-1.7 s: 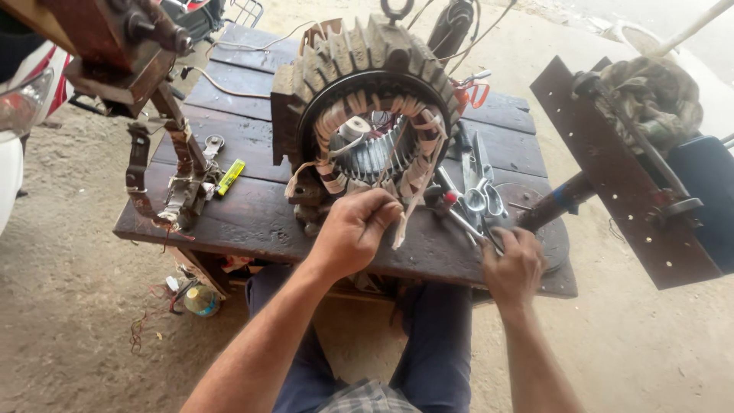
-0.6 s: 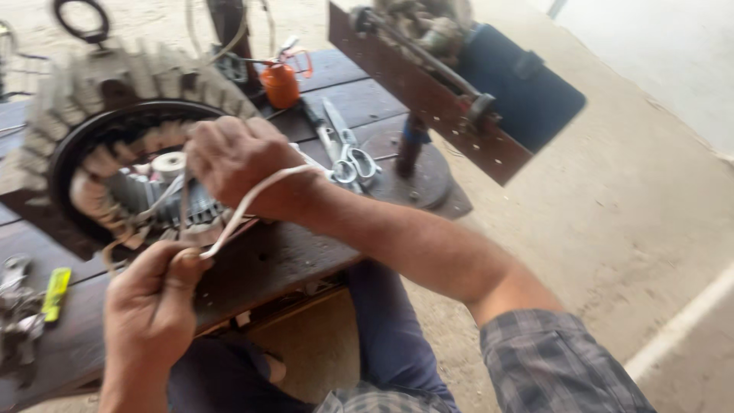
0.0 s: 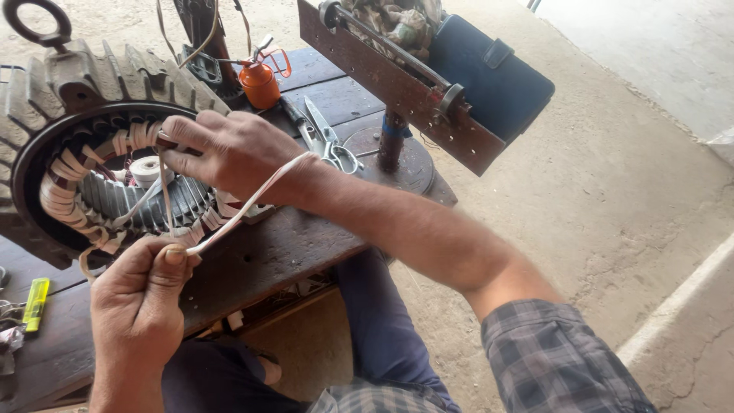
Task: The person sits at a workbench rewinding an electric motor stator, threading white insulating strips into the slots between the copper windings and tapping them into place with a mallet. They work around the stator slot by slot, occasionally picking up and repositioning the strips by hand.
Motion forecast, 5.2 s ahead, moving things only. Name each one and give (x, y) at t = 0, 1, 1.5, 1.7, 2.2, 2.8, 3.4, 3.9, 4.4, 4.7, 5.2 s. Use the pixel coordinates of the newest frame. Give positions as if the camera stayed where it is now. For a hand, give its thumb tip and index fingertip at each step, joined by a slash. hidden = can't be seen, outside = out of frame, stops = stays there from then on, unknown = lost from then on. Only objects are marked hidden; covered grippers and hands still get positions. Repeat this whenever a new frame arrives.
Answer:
white binding tape strip: (247, 206) (231, 203) (251, 197) (243, 202) (218, 194) (218, 194) (189, 189) (227, 194) (216, 206) (210, 209) (204, 203)
left hand: (179, 249)/(192, 252) (166, 242)/(184, 248) (173, 234)/(189, 249) (181, 236)/(196, 248) (132, 226)/(158, 234) (133, 225)/(164, 237) (161, 222)/(185, 237) (233, 258)/(226, 240) (211, 277)/(219, 259) (163, 210)/(158, 194) (170, 192)/(160, 173)
right hand: (191, 164)/(165, 151) (182, 137)/(177, 130) (203, 147)/(202, 146) (169, 153)/(137, 138) (175, 157)/(153, 143) (228, 144)/(220, 131) (252, 284)/(257, 266) (274, 232)/(259, 202) (201, 206)/(191, 219) (190, 218)/(191, 216) (195, 226)/(196, 224)

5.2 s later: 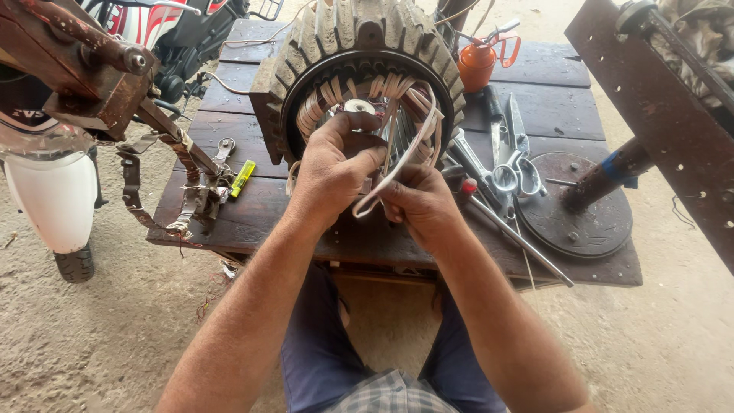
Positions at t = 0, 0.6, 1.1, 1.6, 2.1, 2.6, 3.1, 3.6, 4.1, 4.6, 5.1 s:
white binding tape strip: (399, 169) (424, 185) (427, 184) (425, 173) (410, 164) (419, 165) (426, 164) (422, 178) (380, 235) (441, 247) (454, 237)
left hand: (382, 148)/(382, 127) (383, 145)/(378, 122) (382, 147)/(374, 120) (380, 155)/(373, 121) (382, 150)/(373, 121) (382, 138)/(405, 122) (389, 133)/(394, 124) (410, 125)/(402, 125) (434, 91)/(426, 85) (413, 231)/(408, 211) (445, 213)/(444, 218)
right hand: (381, 184)/(380, 182) (380, 179)/(377, 187) (385, 173)/(372, 190) (406, 149)/(393, 142) (400, 148)/(389, 142) (407, 141)/(396, 138) (402, 140)/(393, 141) (357, 212)/(354, 212) (345, 342)/(352, 337) (452, 355)/(454, 354) (504, 230)/(515, 224)

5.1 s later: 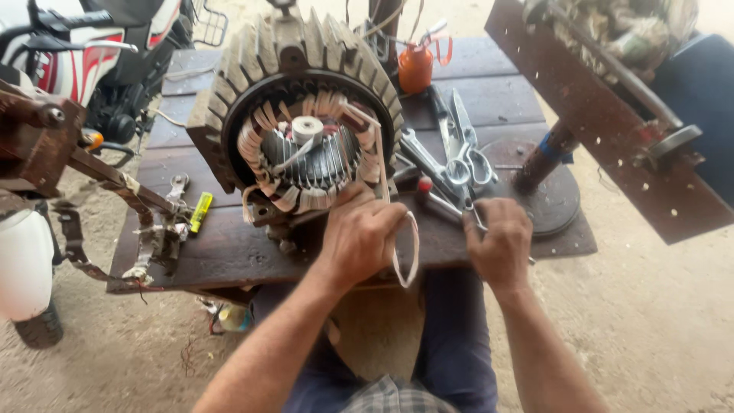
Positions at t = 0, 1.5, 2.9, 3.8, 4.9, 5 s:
white binding tape strip: (413, 235) (407, 222) (411, 228) (416, 219) (395, 219) (401, 221)
red-tipped mallet with metal handle: (464, 217) (404, 139) (397, 162) (419, 125) (403, 147) (404, 185)
left hand: (401, 213)/(400, 218) (397, 216)/(397, 219) (400, 215)/(400, 220) (394, 211)/(398, 222) (382, 217)/(379, 219) (374, 215)/(382, 216)
right hand: (462, 219)/(472, 211) (410, 144)/(404, 147) (395, 161)/(411, 158) (383, 129)/(418, 131) (361, 155)/(399, 144) (389, 206)/(413, 185)

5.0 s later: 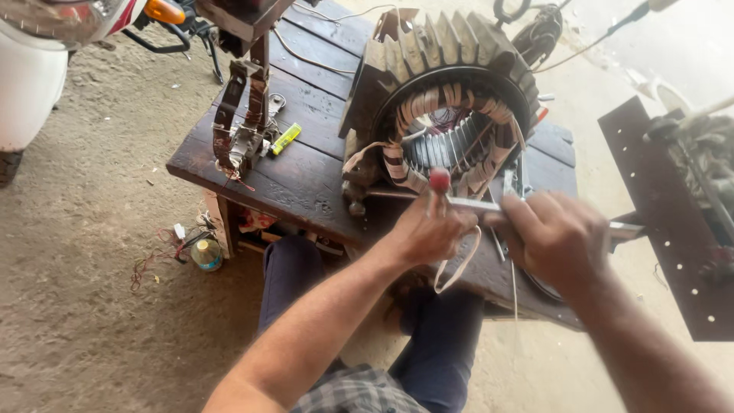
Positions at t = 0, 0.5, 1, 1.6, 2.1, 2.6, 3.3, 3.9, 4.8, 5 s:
white binding tape strip: (475, 239) (494, 253) (493, 237) (502, 245) (497, 247) (496, 244) (495, 170) (499, 189) (476, 206) (476, 212)
red-tipped mallet with metal handle: (510, 211) (519, 263) (619, 270) stops
left hand: (452, 223)/(458, 227) (492, 248)/(489, 243) (475, 247)/(494, 225) (497, 144)/(501, 144) (483, 168)/(478, 156) (488, 148)/(476, 120) (444, 230)/(443, 226) (427, 199)/(416, 183) (462, 187)/(455, 161) (462, 191)/(455, 156)
right hand: (495, 222)/(518, 215) (506, 257)/(515, 259) (516, 178)/(494, 190) (607, 206)/(580, 204) (595, 207)/(566, 205) (589, 211)/(562, 205) (585, 214)/(563, 213) (501, 247)/(508, 235) (524, 192)/(509, 174) (506, 186)/(491, 177)

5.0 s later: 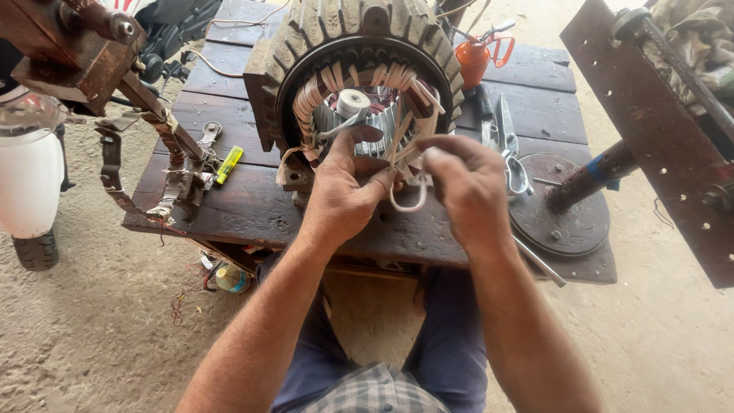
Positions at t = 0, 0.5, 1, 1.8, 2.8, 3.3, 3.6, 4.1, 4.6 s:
white binding tape strip: (415, 189) (404, 178) (395, 177) (390, 157) (392, 166) (395, 167) (384, 167) (389, 167) (380, 172)
left hand: (392, 171)/(377, 134) (395, 175)/(384, 131) (379, 169)/(379, 133) (390, 156)/(389, 146) (387, 140)/(398, 142) (384, 144)/(392, 143) (381, 139)/(394, 140) (382, 146)/(391, 156) (388, 131)/(394, 113)
right hand: (438, 152)/(421, 146) (409, 154)/(398, 150) (407, 160)/(391, 152) (408, 165)/(396, 158) (408, 164)/(394, 160) (396, 126)/(384, 128) (408, 127)/(395, 130) (402, 130)/(394, 140) (397, 152)/(401, 149)

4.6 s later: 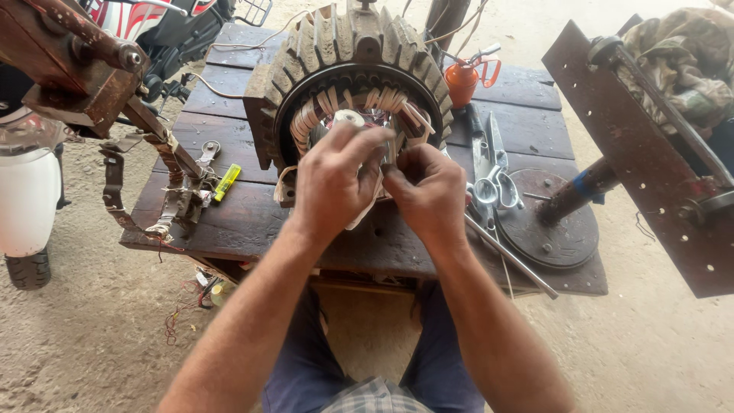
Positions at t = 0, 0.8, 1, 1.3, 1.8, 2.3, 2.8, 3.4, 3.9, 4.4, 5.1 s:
white binding tape strip: (374, 189) (383, 194) (390, 194) (383, 193) (379, 207) (391, 237) (414, 268) (403, 232) (408, 225) (410, 229) (404, 230)
red-tipped mallet with metal handle: (500, 248) (500, 248) (500, 248) (500, 248) (500, 248) (500, 248) (500, 248) (495, 250) (498, 204) (455, 185) (494, 148)
left hand: (382, 150)/(387, 134) (380, 147)/(380, 140) (380, 149)/(377, 144) (379, 151)/(377, 144) (406, 156)/(403, 151) (415, 108)/(448, 48) (420, 218)/(424, 209) (390, 211)/(398, 206) (406, 216)/(412, 211) stops
right hand: (390, 171)/(394, 167) (363, 207)/(377, 198) (373, 184)/(397, 154) (365, 181)/(378, 177) (366, 253)/(361, 253) (367, 343)/(364, 339) (416, 381)/(421, 380) (490, 256)/(502, 246) (499, 225)/(491, 217) (472, 188)/(466, 186) (501, 162)/(477, 184)

